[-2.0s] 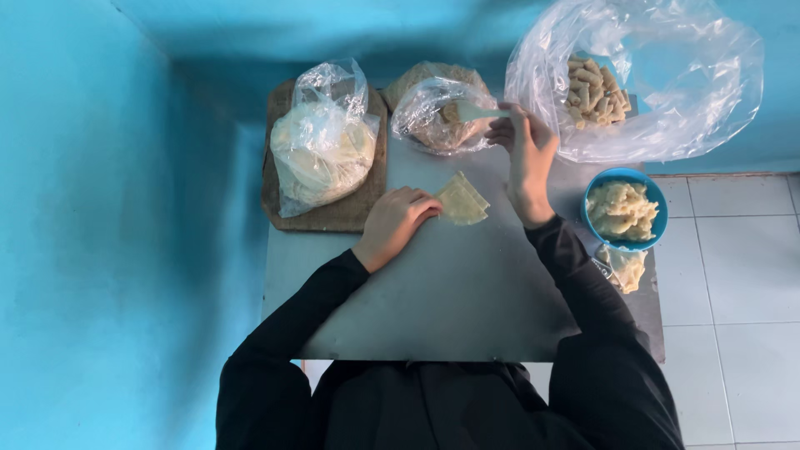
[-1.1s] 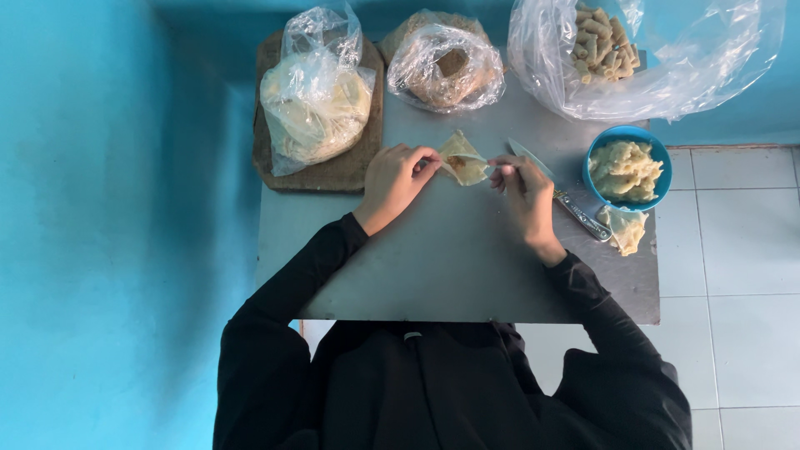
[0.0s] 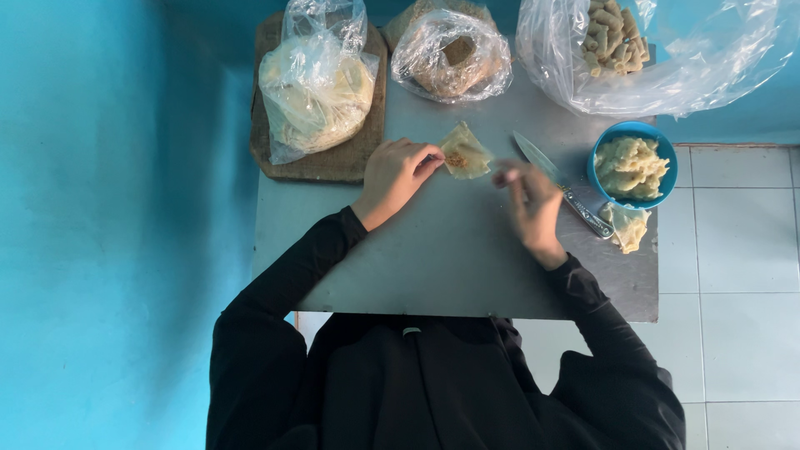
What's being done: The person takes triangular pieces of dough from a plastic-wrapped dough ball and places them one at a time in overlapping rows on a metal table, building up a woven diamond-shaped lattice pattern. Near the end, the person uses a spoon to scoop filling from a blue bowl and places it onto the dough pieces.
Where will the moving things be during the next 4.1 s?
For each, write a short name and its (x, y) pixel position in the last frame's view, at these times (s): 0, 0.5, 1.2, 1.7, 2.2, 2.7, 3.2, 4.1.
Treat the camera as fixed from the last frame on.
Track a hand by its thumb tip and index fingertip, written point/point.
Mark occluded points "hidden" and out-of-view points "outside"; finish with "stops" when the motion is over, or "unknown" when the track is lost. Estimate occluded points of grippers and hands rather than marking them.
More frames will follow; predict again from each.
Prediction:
pale plastic spoon: (499, 166) (484, 160) (505, 81) (456, 65) stops
left hand: (440, 162)/(438, 158) (441, 163)/(437, 158) (448, 166)/(444, 160) (449, 166)/(451, 147) (449, 171)/(448, 164) (443, 177)/(455, 164) (436, 181)/(448, 165) (435, 180)/(447, 167)
right hand: (511, 171)/(503, 164) (520, 153)/(501, 152) (542, 92)/(528, 79) (481, 108)/(491, 91) (490, 179)/(490, 169) (479, 180)/(468, 158) (468, 181)/(464, 164) (476, 195)/(458, 183)

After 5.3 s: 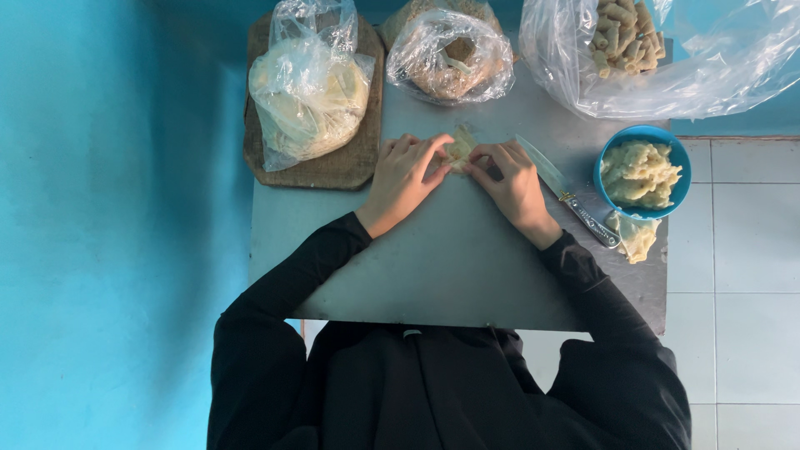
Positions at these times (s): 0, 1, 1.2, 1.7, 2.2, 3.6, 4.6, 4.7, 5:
triangular dough wrapper: (459, 151) (460, 151) (461, 150) (460, 151) (459, 146) (461, 142) (456, 134) stops
left hand: (445, 168)/(451, 141) (450, 163)/(445, 157) (456, 155)/(444, 149) (451, 166)/(443, 156) (461, 150)/(444, 146) (455, 139)/(455, 135) (457, 129)/(454, 127) (455, 126)/(454, 125) (450, 126)/(455, 107)
right hand: (466, 169)/(475, 153) (469, 164)/(473, 156) (469, 162)/(479, 156) (471, 164)/(470, 152) (469, 150)/(477, 146) (462, 149)/(463, 140) (469, 145)/(461, 127) (471, 147)/(459, 132) (472, 140)/(463, 121)

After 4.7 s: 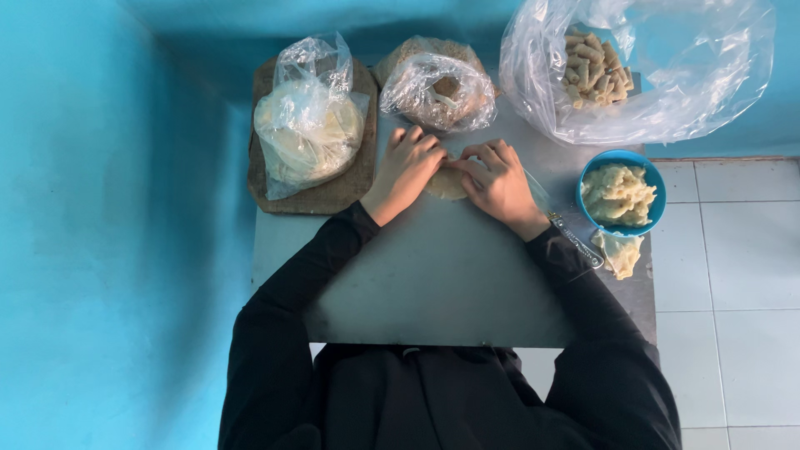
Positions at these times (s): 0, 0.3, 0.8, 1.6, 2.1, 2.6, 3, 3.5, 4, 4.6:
pale plastic spoon: (445, 101) (445, 101) (445, 101) (445, 101) (450, 104) (440, 100) (453, 82) (461, 88) (461, 93) (490, 100)
triangular dough wrapper: (448, 162) (447, 159) (455, 146) (609, 84) hidden hidden hidden hidden hidden hidden
left hand: (446, 154)/(445, 153) (441, 154)/(445, 137) (423, 189)/(419, 184) (435, 196)/(438, 174) (433, 197)/(437, 189) (433, 194)/(440, 183) (440, 193)/(441, 184) (438, 193)/(443, 183) (439, 194)/(441, 184) (435, 191)/(436, 180)
right hand: (462, 173)/(450, 160) (462, 167)/(454, 150) (468, 150)/(462, 133) (611, 93)/(617, 80) (455, 124)/(457, 95) (431, 113)/(438, 92) (447, 60)/(436, 72) (480, 63)/(463, 64) (481, 69)/(461, 70) (532, 89)/(514, 85)

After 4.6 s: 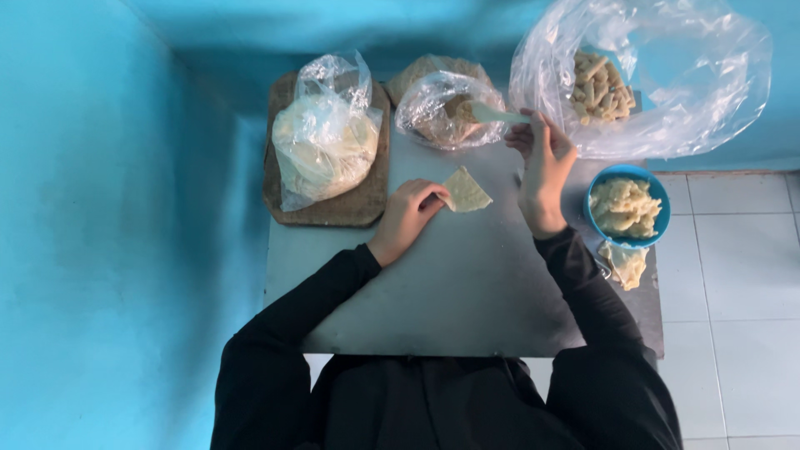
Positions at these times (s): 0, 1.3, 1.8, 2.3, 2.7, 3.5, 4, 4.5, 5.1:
pale plastic spoon: (498, 115) (484, 181) (485, 183) (487, 182) (503, 147) (456, 115) stops
left hand: (442, 203)/(444, 192) (449, 195)/(445, 187) (452, 194)/(448, 186) (455, 191)/(451, 172) (450, 196)/(447, 173) (444, 207)/(457, 191) (435, 214)/(451, 197) stops
right hand: (539, 105)/(520, 101) (520, 175)/(507, 172) (522, 173)/(506, 170) (524, 175)/(509, 173) (550, 141)/(533, 136) (490, 209)/(488, 190) (487, 210)/(480, 191) (468, 206)/(467, 189) (468, 214)/(461, 196)

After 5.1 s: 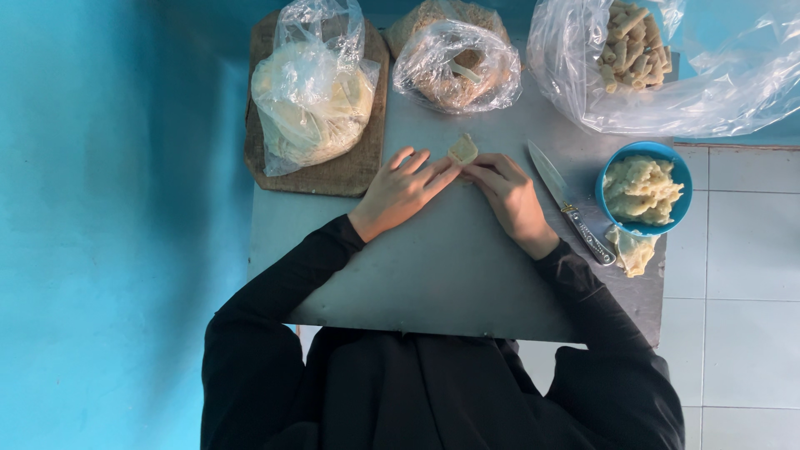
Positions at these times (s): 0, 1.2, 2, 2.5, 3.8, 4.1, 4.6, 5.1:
left hand: (434, 181)/(456, 162) (454, 166)/(450, 164) (452, 167)/(449, 160) (451, 159)/(440, 153) (454, 164)/(450, 157) (463, 150)/(453, 144) stops
right hand: (470, 184)/(464, 164) (473, 169)/(475, 159) (470, 167)/(473, 157) (470, 159)/(479, 147) (471, 166)/(471, 157) (469, 148)/(468, 138) (478, 148)/(470, 140) (478, 152)/(475, 144)

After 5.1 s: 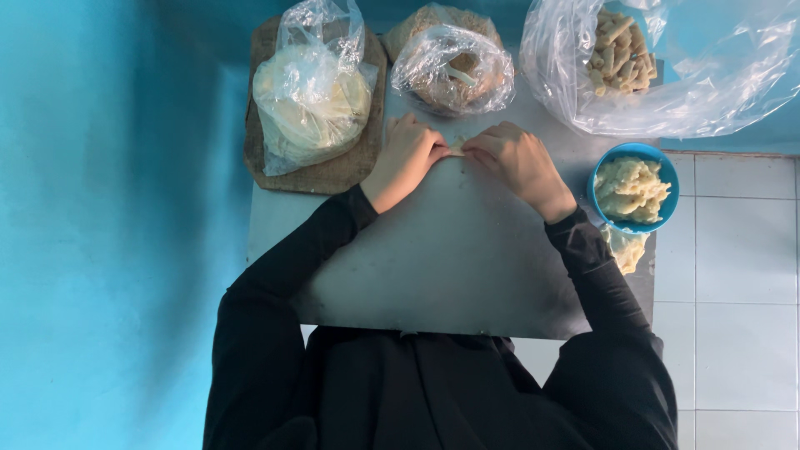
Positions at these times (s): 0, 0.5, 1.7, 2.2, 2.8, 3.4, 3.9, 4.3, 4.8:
triangular dough wrapper: (456, 150) (457, 149) (456, 138) (456, 131) (460, 165) hidden hidden hidden hidden
clear plastic bag of dough sheets: (312, 94) (312, 94) (312, 94) (312, 94) (312, 94) (312, 94) (312, 94) (314, 82) (335, 85)
left hand: (455, 148)/(448, 146) (460, 142)/(460, 139) (457, 137)/(450, 135) (439, 134)/(453, 117) (442, 220)/(455, 213) (453, 226)/(461, 220) (473, 229)/(481, 221) (362, 97)/(297, 73) (327, 106)/(309, 62)
right hand: (472, 155)/(469, 147) (472, 147)/(464, 138) (465, 146)/(461, 134) (475, 145)/(459, 124) (459, 171)/(472, 161) (642, 55)/(658, 34) (400, 123)/(395, 79) (389, 117)/(363, 101) (440, 31)/(409, 15)

